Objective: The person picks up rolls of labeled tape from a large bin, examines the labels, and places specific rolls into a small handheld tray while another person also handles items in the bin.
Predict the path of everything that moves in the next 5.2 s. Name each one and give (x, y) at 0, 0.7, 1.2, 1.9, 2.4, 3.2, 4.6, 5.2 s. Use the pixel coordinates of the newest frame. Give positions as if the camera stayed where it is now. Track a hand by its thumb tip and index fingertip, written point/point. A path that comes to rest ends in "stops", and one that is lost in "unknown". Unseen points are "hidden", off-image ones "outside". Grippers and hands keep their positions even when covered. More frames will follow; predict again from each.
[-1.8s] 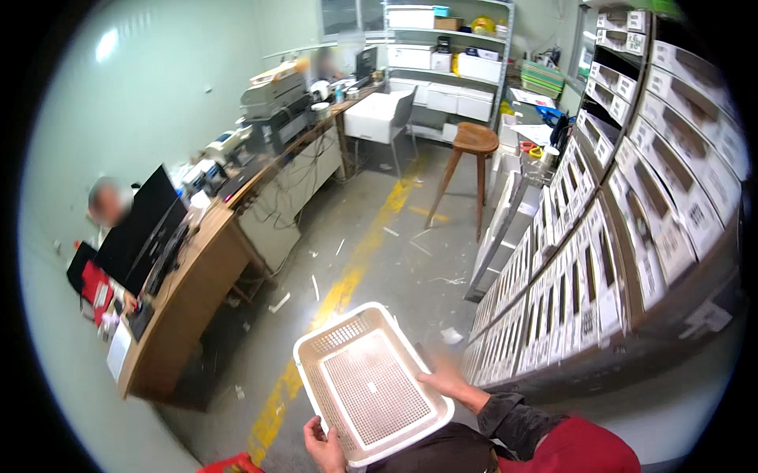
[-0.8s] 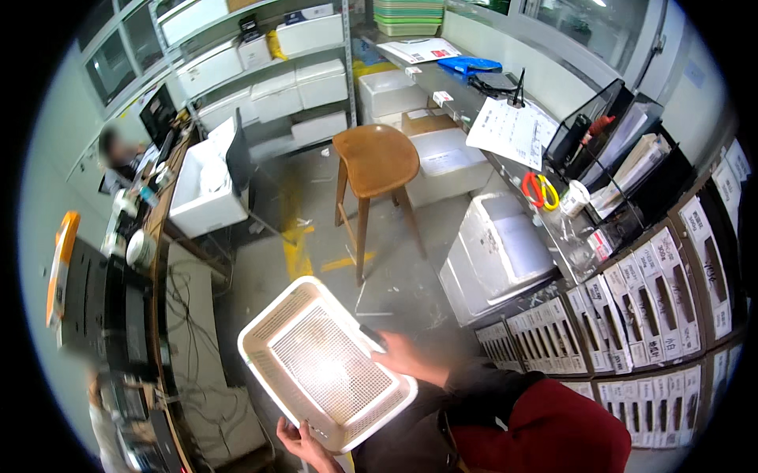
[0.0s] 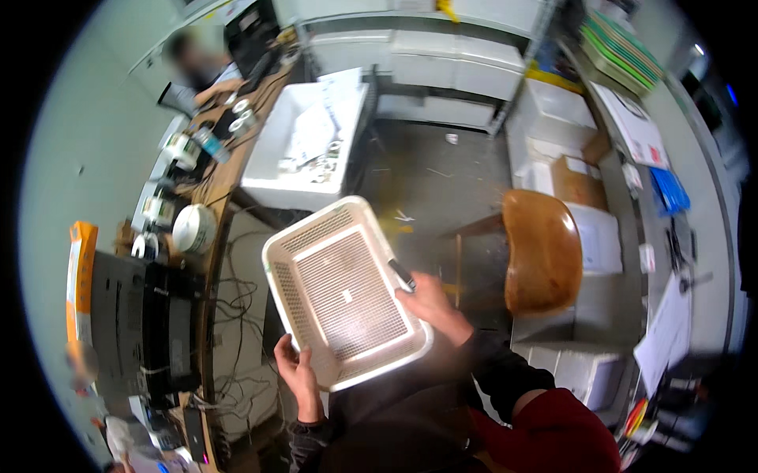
beige perforated plastic tray: (347, 294) (292, 201) (288, 202) (333, 255) (406, 254) (439, 139) (560, 253) (518, 218)
black marker pen: (403, 276) (323, 166) (293, 149) (297, 131) (341, 128) (467, 131) (369, 109) (391, 110)
left hand: (306, 350)/(289, 336) (261, 242)/(256, 244) (267, 244)/(263, 238) (354, 241)/(356, 250) (459, 220)/(452, 231) (484, 143)/(480, 150) (564, 211)/(573, 226) (419, 127)/(412, 138)
right hand: (397, 290)/(404, 283) (315, 173)/(323, 169) (292, 152)/(298, 153) (298, 133)/(293, 132) (344, 130)/(335, 135) (460, 120)/(459, 129) (378, 111)/(373, 117) (393, 98)/(389, 107)

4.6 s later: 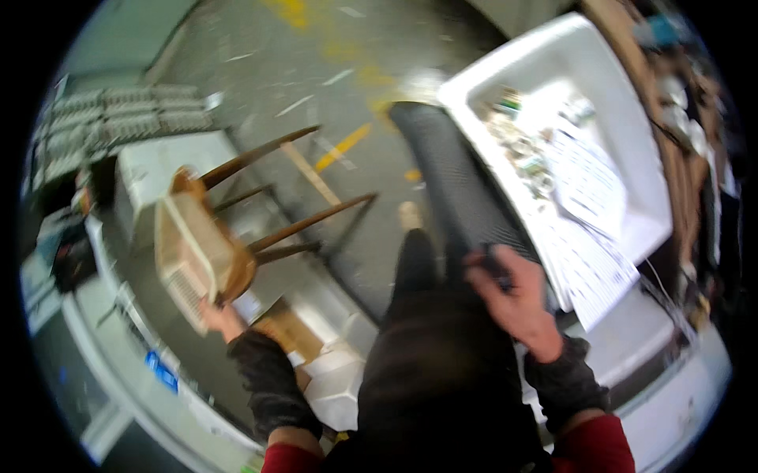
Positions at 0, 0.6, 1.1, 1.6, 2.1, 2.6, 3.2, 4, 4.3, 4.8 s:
black marker pen: (495, 267) (427, 292) (424, 289) (454, 279) (459, 285) (457, 288) (463, 291) (474, 288) (471, 288) (465, 290)
left hand: (222, 302)/(204, 292) (333, 287)/(352, 258) (421, 266)/(421, 288) (457, 258)/(457, 280) (472, 264)/(464, 280) (472, 268)/(462, 279) (478, 269)/(466, 280) (488, 275)/(484, 280) stops
right hand: (475, 275)/(475, 256) (442, 321)/(442, 296) (543, 198)/(541, 194) (518, 198)/(517, 190) (521, 202)/(513, 184) (518, 202)/(510, 183) (521, 198)/(514, 193) (559, 179)/(562, 166) (576, 169)/(581, 158) (544, 137)/(542, 132)

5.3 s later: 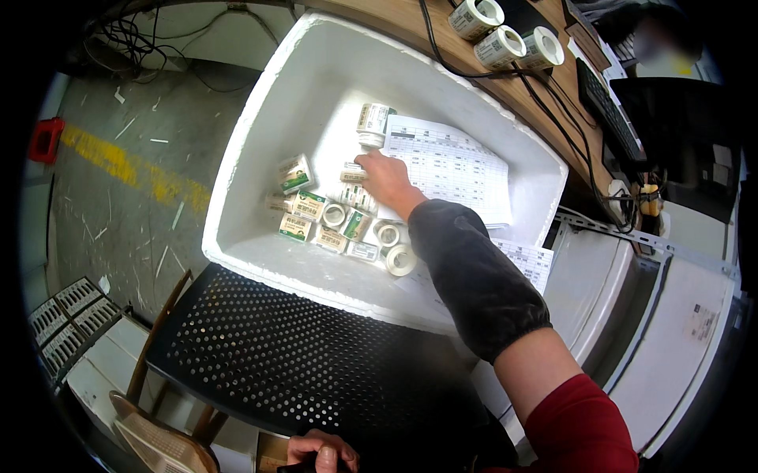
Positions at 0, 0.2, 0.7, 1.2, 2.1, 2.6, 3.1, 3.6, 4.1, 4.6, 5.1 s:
black marker pen: (303, 468) (303, 468) (285, 460) (268, 451) (256, 458) outside outside outside (236, 392) (259, 362) (224, 386)
roll of green and cream labels: (354, 174) (355, 173) (355, 173) (303, 272) (273, 412) (173, 472) (170, 463) stops
roll of green and cream labels: hidden hidden hidden (354, 186) (354, 186) (354, 186) (354, 186) (319, 171) (276, 449) (309, 445) outside
left hand: (328, 447)/(325, 448) (329, 448)/(325, 447) (328, 450)/(322, 446) (279, 432)/(278, 395) (270, 445)/(248, 412) outside/(171, 471) outside outside/(172, 470) (279, 385)/(253, 340) (299, 359)/(285, 331) (248, 376)/(256, 346)
right hand: (367, 177)/(360, 162) (367, 178)/(361, 163) (369, 179)/(362, 164) (337, 289)/(316, 261) (315, 420)/(290, 435) (347, 286)/(342, 272) (372, 181)/(378, 165) (345, 169)/(357, 148) (320, 275)/(302, 304) (322, 291)/(307, 325) (307, 412)/(261, 333)

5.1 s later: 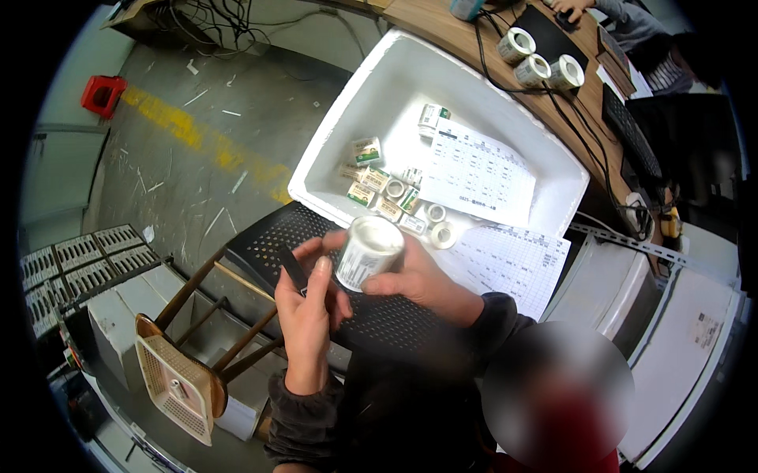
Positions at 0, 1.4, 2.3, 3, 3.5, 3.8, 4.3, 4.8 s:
black marker pen: (295, 272) (260, 312) (189, 406) (298, 334) (313, 309) (309, 324) (305, 314) (304, 313)
roll of green and cream labels: (368, 253) (239, 327) (182, 393) hidden hidden hidden hidden hidden
printed paper sheet: (478, 175) (478, 175) (479, 173) (480, 165) (482, 158) (506, 142) (525, 160) (529, 161)
left hand: (322, 260)/(330, 246) (299, 310)/(281, 271) (190, 399)/(184, 396) (250, 291)/(293, 294) (297, 287)/(331, 283) (308, 305)/(322, 292) (300, 290)/(322, 289) (302, 291)/(318, 286)
right hand: (364, 288)/(343, 229) (318, 321)/(297, 266) (483, 208)/(479, 212) (489, 205)/(485, 212) (504, 193)/(498, 197) (544, 163)/(536, 165) (553, 148)/(542, 145) (496, 197)/(501, 186)

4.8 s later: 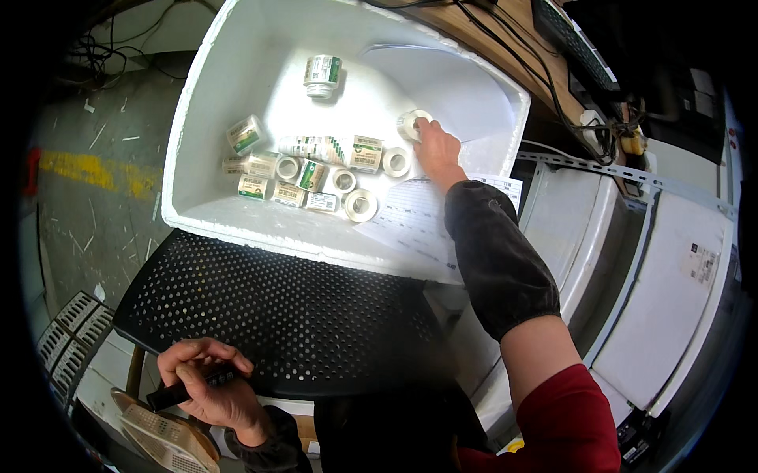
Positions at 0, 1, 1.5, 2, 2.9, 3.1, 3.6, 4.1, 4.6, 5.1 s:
roll of green and cream labels: (413, 125) (402, 133) (399, 125) (396, 127) stops
roll of green and cream labels: (244, 135) (244, 135) (244, 135) (244, 135) (244, 135) (244, 135) (244, 135) (244, 135) (244, 134) (262, 132)
left hand: (174, 366)/(197, 347) (173, 361)/(196, 346) (174, 360)/(196, 345) (173, 362)/(194, 344) (178, 360)/(201, 347) (180, 362)/(203, 349) (187, 365)/(205, 349) (189, 372)/(207, 352) (197, 379)/(202, 355) (196, 382)/(202, 352)
right hand: (417, 143)/(421, 129) (401, 136)/(405, 141) (398, 142)/(401, 132) (397, 147)/(400, 133) (404, 137)/(404, 122) (398, 132)/(398, 117) (350, 121)/(348, 99) (267, 151)/(268, 122) (241, 152)/(263, 116) (262, 150)/(281, 118)

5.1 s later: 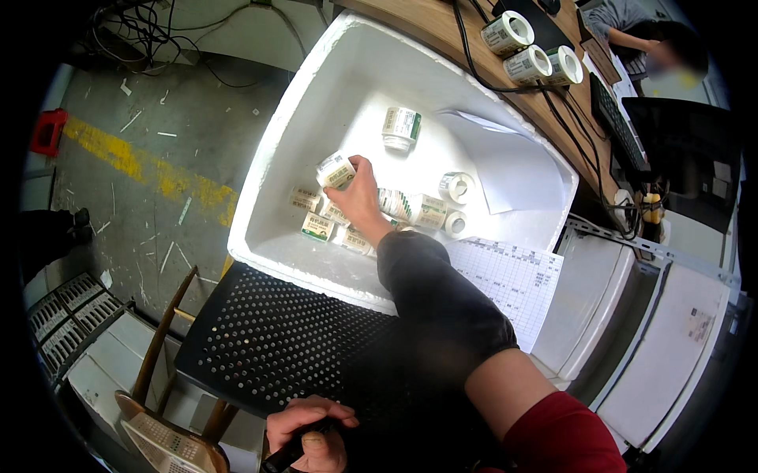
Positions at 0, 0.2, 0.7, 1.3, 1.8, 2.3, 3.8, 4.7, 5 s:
black marker pen: (296, 448) (298, 448) (296, 448) (280, 372) (278, 399) (288, 420) outside (289, 465) outside
roll of green and cream labels: (335, 173) (334, 173) (337, 172) (331, 274) (330, 343) (345, 357) (196, 470) outside outside
roll of green and cream labels: (304, 199) (304, 199) (304, 199) (304, 199) (304, 199) (304, 199) hidden hidden (327, 215)
left hand: (317, 441)/(315, 410) (318, 441)/(315, 411) (321, 443)/(318, 413) (318, 360)/(283, 319) (331, 388)/(281, 336) (342, 408)/(287, 372) outside/(173, 471) (267, 453)/(289, 447) (279, 461)/(300, 455)
right hand: (330, 190)/(353, 162) (330, 191)/(352, 162) (332, 191)/(353, 155) (335, 317)/(364, 241) (354, 378)/(377, 322) (369, 389)/(394, 337) (378, 422)/(368, 419) (298, 191)/(296, 173) (326, 233)/(323, 206)

